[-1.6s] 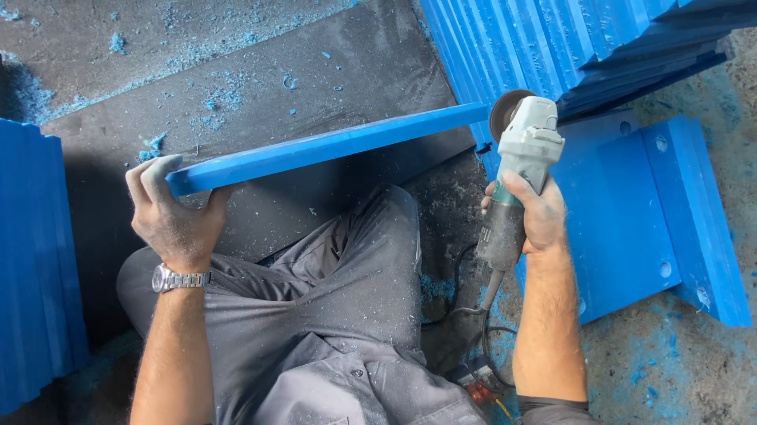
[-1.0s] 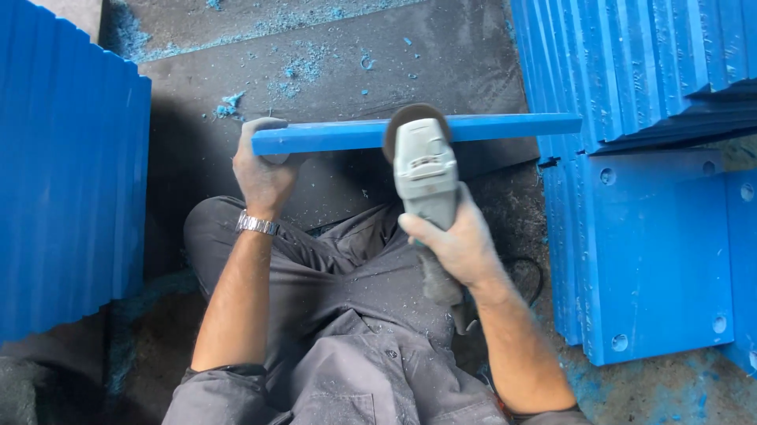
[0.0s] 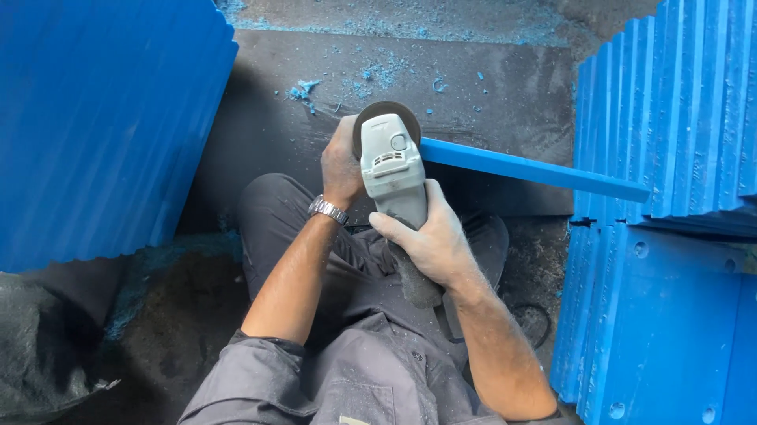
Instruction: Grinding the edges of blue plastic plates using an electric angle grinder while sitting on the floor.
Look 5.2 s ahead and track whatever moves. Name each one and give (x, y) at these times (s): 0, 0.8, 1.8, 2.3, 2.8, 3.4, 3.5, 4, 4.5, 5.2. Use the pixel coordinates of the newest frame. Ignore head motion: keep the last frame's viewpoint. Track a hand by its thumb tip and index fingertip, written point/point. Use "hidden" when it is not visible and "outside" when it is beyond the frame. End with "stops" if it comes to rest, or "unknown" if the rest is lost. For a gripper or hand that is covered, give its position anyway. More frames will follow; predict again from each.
angle grinder: (400, 201) (394, 205) (405, 242) (513, 271) (655, 334) (613, 335) (608, 331) (625, 333) (673, 315) (703, 298)
blue plastic plate: (503, 165) (500, 160) (501, 169) (489, 174) (489, 177) (532, 101) (479, 89) (518, 113) (556, 149) (535, 175)
left hand: (390, 146)/(366, 118) (385, 144)/(366, 118) (394, 163)/(377, 133) (393, 167)/(379, 136) (389, 172)/(382, 142) (539, 66)/(547, 12) (578, 67)/(598, 17) (635, 111)/(654, 89) (472, 137)/(458, 87) (446, 185)/(442, 147)
right hand: (380, 221)/(406, 193) (379, 222)/(400, 196) (392, 260)/(397, 233) (507, 277)/(500, 257) (673, 325)/(640, 311) (627, 331)/(605, 314) (618, 329)/(595, 314) (639, 338)/(619, 306) (678, 330)/(654, 291) (697, 300)/(689, 270)

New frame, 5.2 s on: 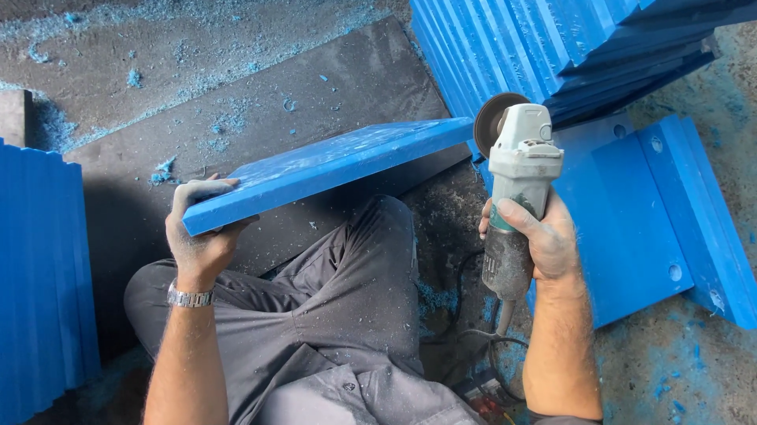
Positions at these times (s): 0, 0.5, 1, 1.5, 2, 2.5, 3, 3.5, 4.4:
angle grinder: (517, 198) (420, 217) (431, 229) (489, 218) (277, 298) outside outside outside (152, 372)
blue plastic plate: (337, 163) (327, 169) (332, 167) (327, 167) (322, 172) (319, 177) (315, 175) (314, 176) (327, 169)
left hand: (260, 215)/(226, 186) (257, 215)/(221, 189) (260, 217)/(225, 190) (259, 217)/(222, 189) (253, 216)/(219, 193) (246, 217)/(218, 196) (244, 216)/(216, 193) (245, 217)/(219, 195) (253, 219)/(229, 194)
right hand: (503, 206)/(505, 176) (437, 231)/(444, 202) (433, 250)/(435, 218) (527, 198)/(521, 176) (398, 256)/(411, 220) (368, 265)/(379, 235) (248, 319)/(264, 266) (262, 319)/(276, 266) (242, 359)/(259, 305)

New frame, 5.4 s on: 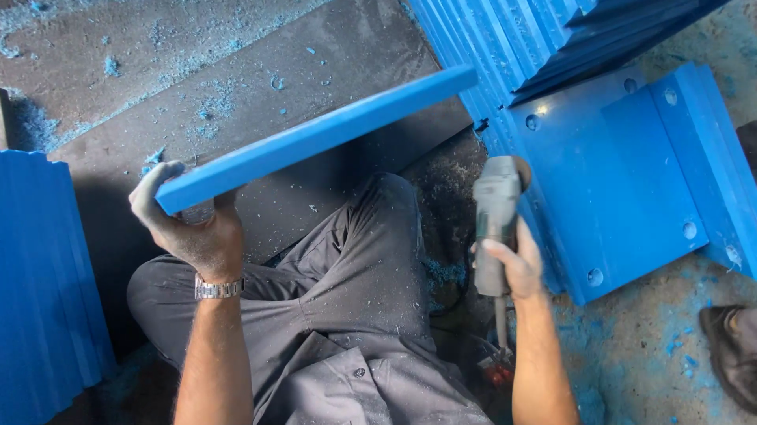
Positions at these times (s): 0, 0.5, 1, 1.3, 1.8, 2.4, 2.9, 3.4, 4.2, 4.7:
angle grinder: (497, 222) (460, 208) (453, 204) (457, 204) (461, 199) (466, 193) stops
blue plastic plate: (319, 139) (281, 108) (286, 105) (288, 106) (348, 183) (277, 249) outside outside outside outside
left hand: (238, 179)/(177, 166) (184, 166)/(147, 161) (184, 150)/(131, 158) (196, 138)/(150, 138) (228, 251)/(250, 228) (224, 343)/(225, 300) outside outside outside outside
right hand: (488, 242)/(496, 205) (446, 235)/(473, 204) (441, 231)/(458, 203) (444, 231)/(461, 203) (471, 155)/(444, 151) unknown

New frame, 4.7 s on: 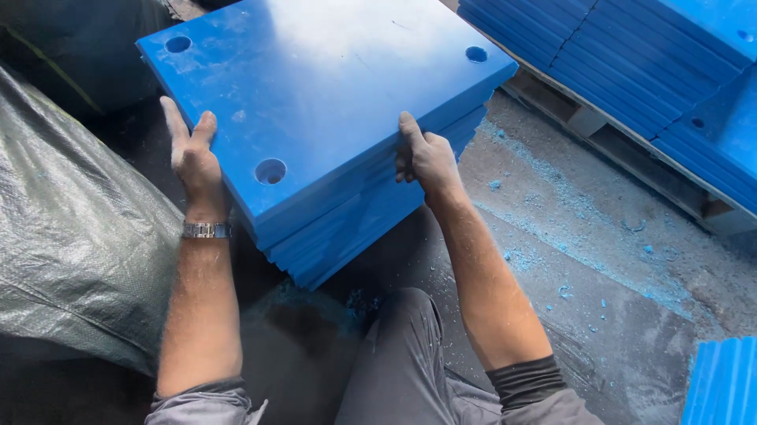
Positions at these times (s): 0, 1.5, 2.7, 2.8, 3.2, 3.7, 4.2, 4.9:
left hand: (204, 120)/(166, 99) outside outside outside outside outside outside outside
right hand: (406, 117)/(404, 155) outside outside outside outside outside outside outside

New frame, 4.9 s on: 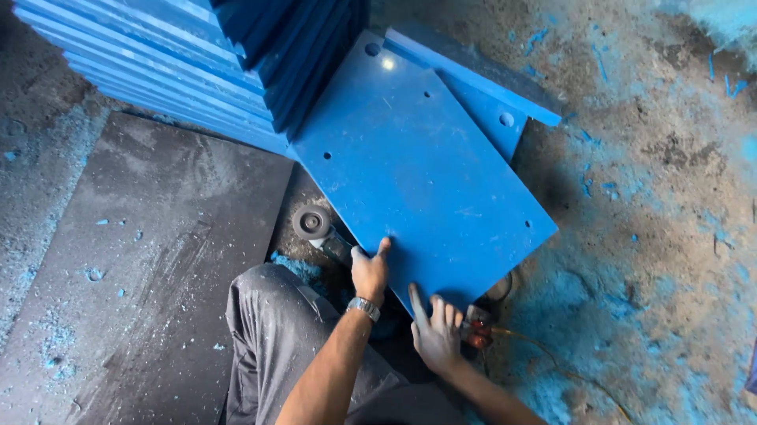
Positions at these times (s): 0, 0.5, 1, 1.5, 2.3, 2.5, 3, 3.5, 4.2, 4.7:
blue plastic plate: (426, 195) (431, 189) (421, 136) stops
blue plastic plate: (475, 73) (475, 73) (475, 73) (478, 60) (467, 50) (473, 60) (463, 39) (460, 41) (468, 116) (428, 171)
left hand: (388, 237)/(370, 246) (424, 254)/(413, 253) (431, 241)/(416, 247) (424, 253)/(462, 194) (424, 242)/(462, 188) (425, 242)/(464, 188) (428, 240)/(464, 185) (444, 243)/(465, 188) (363, 226)/(364, 227) (384, 252)/(384, 252)
right hand: (416, 322)/(416, 287) (481, 309)/(466, 279) (477, 248)/(479, 227) (523, 104)/(541, 109) (512, 106)/(535, 100) (520, 111)/(540, 102) (515, 80)/(535, 79) (502, 112)/(509, 78) (416, 254)/(436, 213) (509, 217)/(552, 209)

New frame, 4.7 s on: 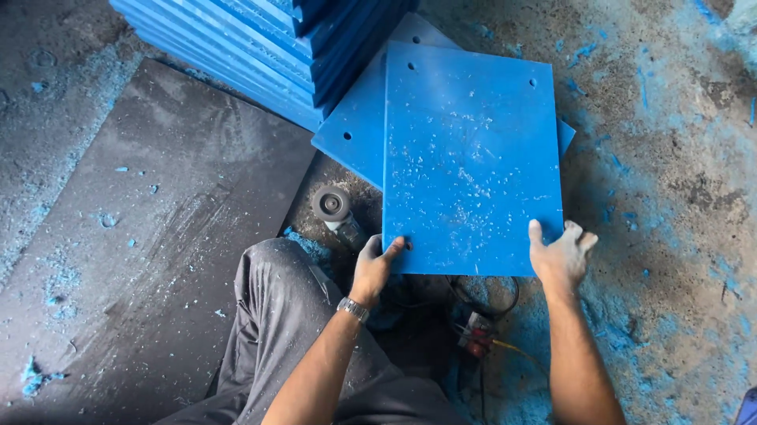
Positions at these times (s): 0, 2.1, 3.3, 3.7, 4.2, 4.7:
blue plastic plate: (471, 163) outside outside outside outside outside
left hand: (400, 238)/(398, 239) outside (66, 417)/outside (116, 341)/(34, 365) outside outside

